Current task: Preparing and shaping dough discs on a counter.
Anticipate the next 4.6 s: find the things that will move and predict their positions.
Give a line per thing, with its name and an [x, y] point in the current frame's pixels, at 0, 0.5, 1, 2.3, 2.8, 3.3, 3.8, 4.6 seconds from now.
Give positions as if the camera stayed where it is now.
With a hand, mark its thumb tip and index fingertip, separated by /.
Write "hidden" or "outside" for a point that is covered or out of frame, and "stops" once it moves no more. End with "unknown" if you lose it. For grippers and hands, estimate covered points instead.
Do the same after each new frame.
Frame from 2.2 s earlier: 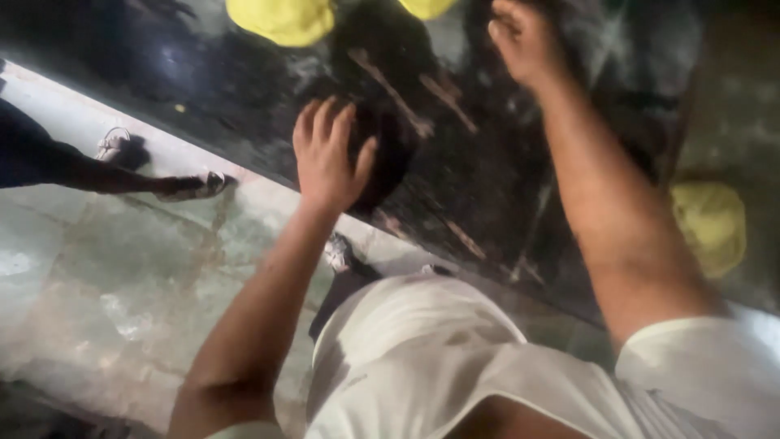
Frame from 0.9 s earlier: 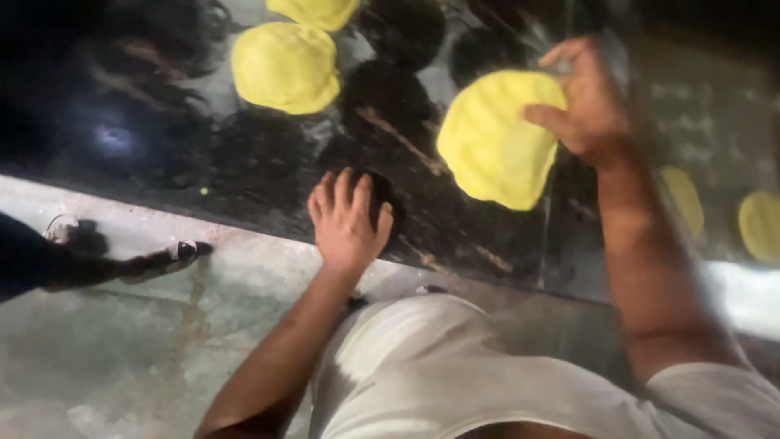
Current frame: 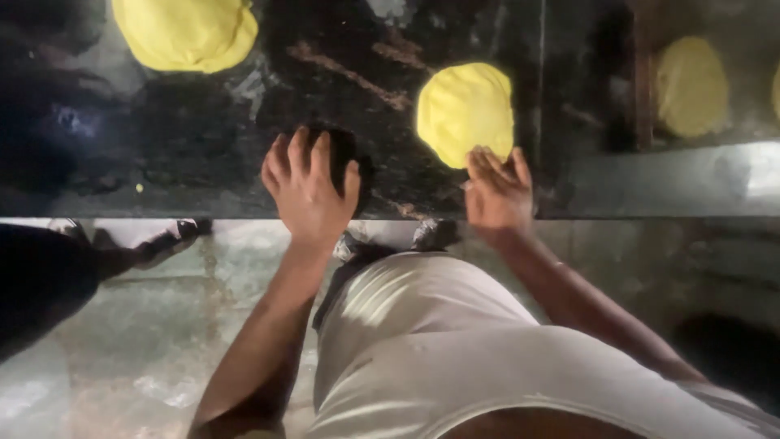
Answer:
yellow dough disc: [466, 115] [453, 120] [457, 116] [460, 112] [470, 114] [483, 113] [479, 122] [485, 118]
left hand: [347, 164]/[320, 134] [345, 168]/[319, 142] [346, 171]/[322, 149] [355, 163]/[333, 147] [359, 157]/[337, 141] [367, 155]/[346, 140] [372, 155]/[355, 138] [378, 156]/[358, 143]
right hand: [481, 175]/[480, 152] [438, 177]/[437, 149] [429, 148]/[426, 129] [518, 51]/[487, 64] [529, 105]/[508, 93] [542, 145]/[524, 129] [523, 168]/[510, 151] [534, 72]/[528, 58]

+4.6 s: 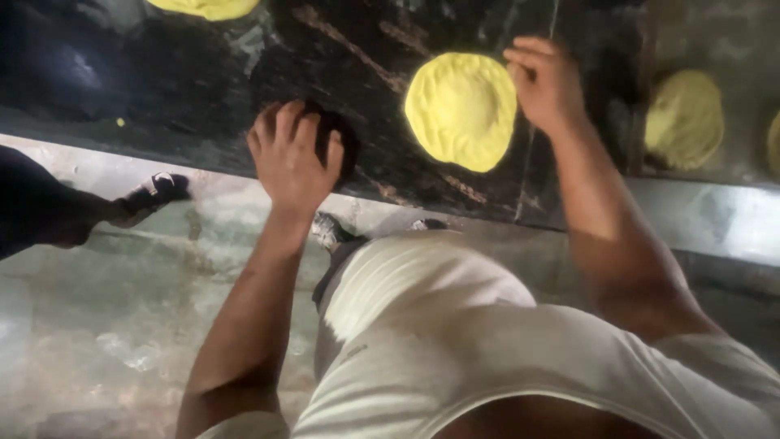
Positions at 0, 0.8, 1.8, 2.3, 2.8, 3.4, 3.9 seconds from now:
yellow dough disc: [461, 110] [460, 109] [460, 102] [464, 100] [467, 101] [467, 97] [472, 95]
left hand: [335, 131]/[316, 116] [330, 132]/[312, 117] [331, 134]/[314, 113] [331, 135]/[316, 113] [339, 139]/[325, 114] [345, 141]/[330, 117] [346, 140]/[331, 115]
right hand: [511, 67]/[507, 52] [502, 80]/[500, 66] [514, 108]/[502, 94] [509, 117]/[506, 103] [500, 125]/[508, 112] [499, 137]/[500, 125] [500, 142]/[501, 131]

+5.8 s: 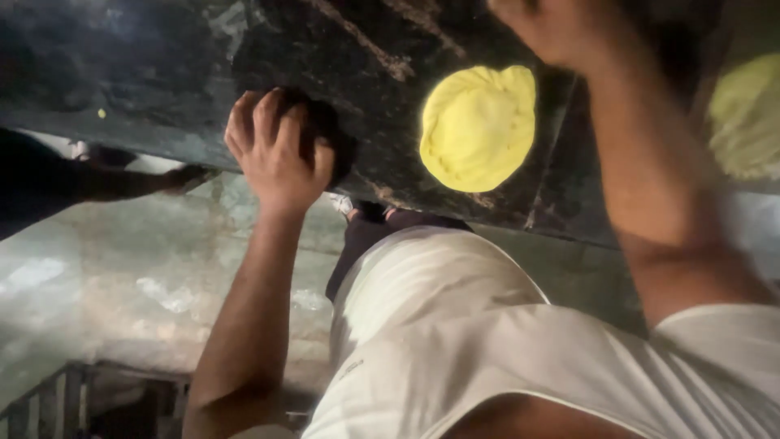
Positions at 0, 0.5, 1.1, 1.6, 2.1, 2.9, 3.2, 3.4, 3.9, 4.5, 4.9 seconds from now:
yellow dough disc: [478, 128] [479, 132] [484, 139] [480, 135] [477, 137] [467, 121] [457, 114] [468, 111] [474, 101] [475, 90] [474, 90]
left hand: [320, 139]/[298, 105] [329, 134]/[307, 105] [324, 138]/[310, 107] [321, 131]/[305, 104] [315, 130]/[304, 105] [308, 135]/[299, 103] [302, 133]/[295, 102] [299, 137]/[294, 103] [299, 140]/[299, 108] [301, 147]/[304, 119] [304, 149]/[305, 122]

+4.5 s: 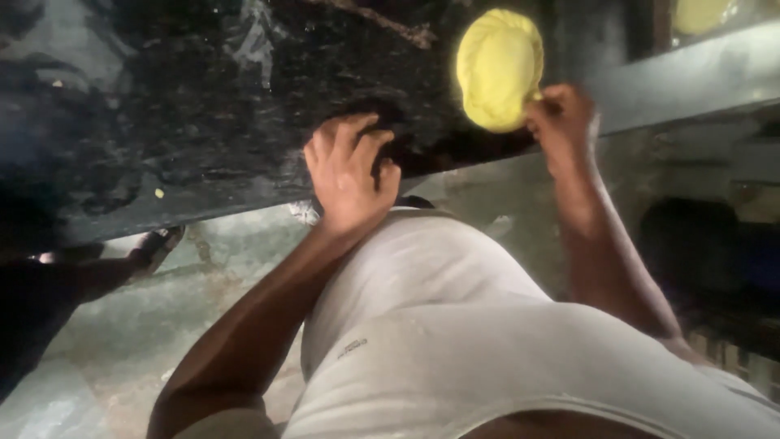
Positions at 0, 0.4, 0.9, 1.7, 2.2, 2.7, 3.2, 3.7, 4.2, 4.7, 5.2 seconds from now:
yellow dough disc: [500, 69] [499, 70] [502, 71] [556, 94] [529, 121] [539, 127] [547, 131] [541, 129] [539, 124] [529, 114] [516, 105]
left hand: [385, 164]/[386, 136] [388, 165]/[387, 139] [389, 166]/[389, 139] [406, 156]/[387, 125] [413, 141]/[387, 114] [416, 138]/[397, 111] [415, 142]/[399, 113] [417, 142]/[398, 111] [413, 141]/[394, 110] [414, 132]/[393, 97] [409, 136]/[395, 101]
right hand: [527, 108]/[541, 96] [525, 111]/[543, 103] [516, 126]/[523, 108] [565, 83]/[554, 38] [556, 60]/[543, 40] [575, 100]/[567, 96] [587, 125]/[582, 100] [582, 128]/[581, 108] [581, 130]/[584, 116] [568, 133]/[572, 117] [549, 134]/[565, 118]

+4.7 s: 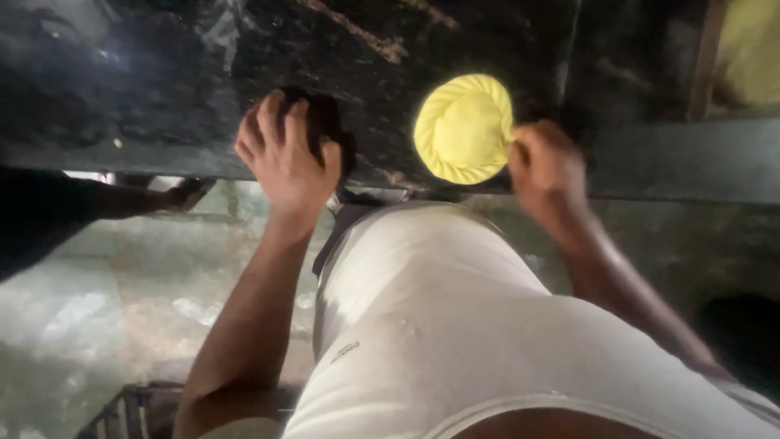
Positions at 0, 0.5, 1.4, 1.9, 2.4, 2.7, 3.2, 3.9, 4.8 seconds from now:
yellow dough disc: [464, 128] [456, 117] [462, 116] [471, 121] [467, 114] [468, 110] [470, 115] [482, 107] [439, 74]
left hand: [325, 138]/[299, 102] [317, 141]/[300, 106] [321, 149]/[313, 122] [334, 161]/[328, 135] [330, 159]/[326, 134] [332, 160]/[326, 133] [331, 159]/[320, 132] [327, 162]/[317, 141] [320, 165]/[307, 138]
right hand: [505, 153]/[511, 135] [490, 151]/[508, 136] [494, 178]/[495, 159] [496, 175]/[495, 169] [486, 184]/[495, 157] [495, 165]/[492, 146] [503, 68]/[527, 35] [503, 109]/[524, 97] outside

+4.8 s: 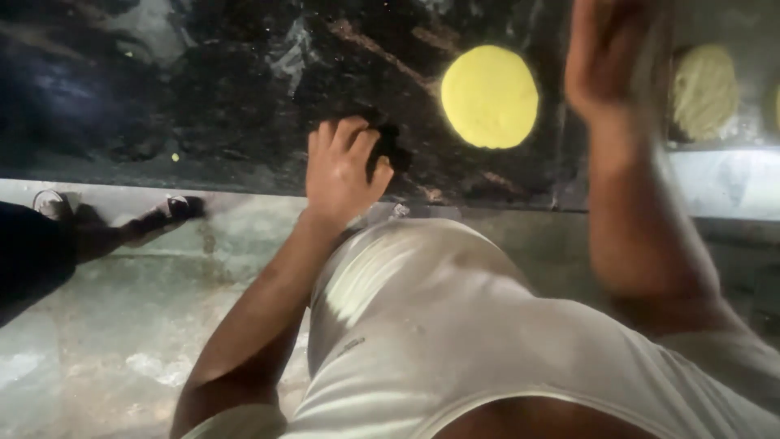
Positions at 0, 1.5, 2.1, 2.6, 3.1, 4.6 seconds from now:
yellow dough disc: [489, 96] [492, 114] [485, 117] [470, 107] [458, 120] [570, 78]
left hand: [384, 161]/[377, 134] [403, 171]/[398, 137] [404, 177]/[395, 143] [383, 183]/[374, 149] [392, 186]/[385, 158] [406, 175]/[398, 148]
right hand: [586, 30]/[583, 20] [470, 90]/[466, 48] [473, 29]/outside [505, 25]/outside [524, 56]/[548, 7] [526, 137]/[566, 71]

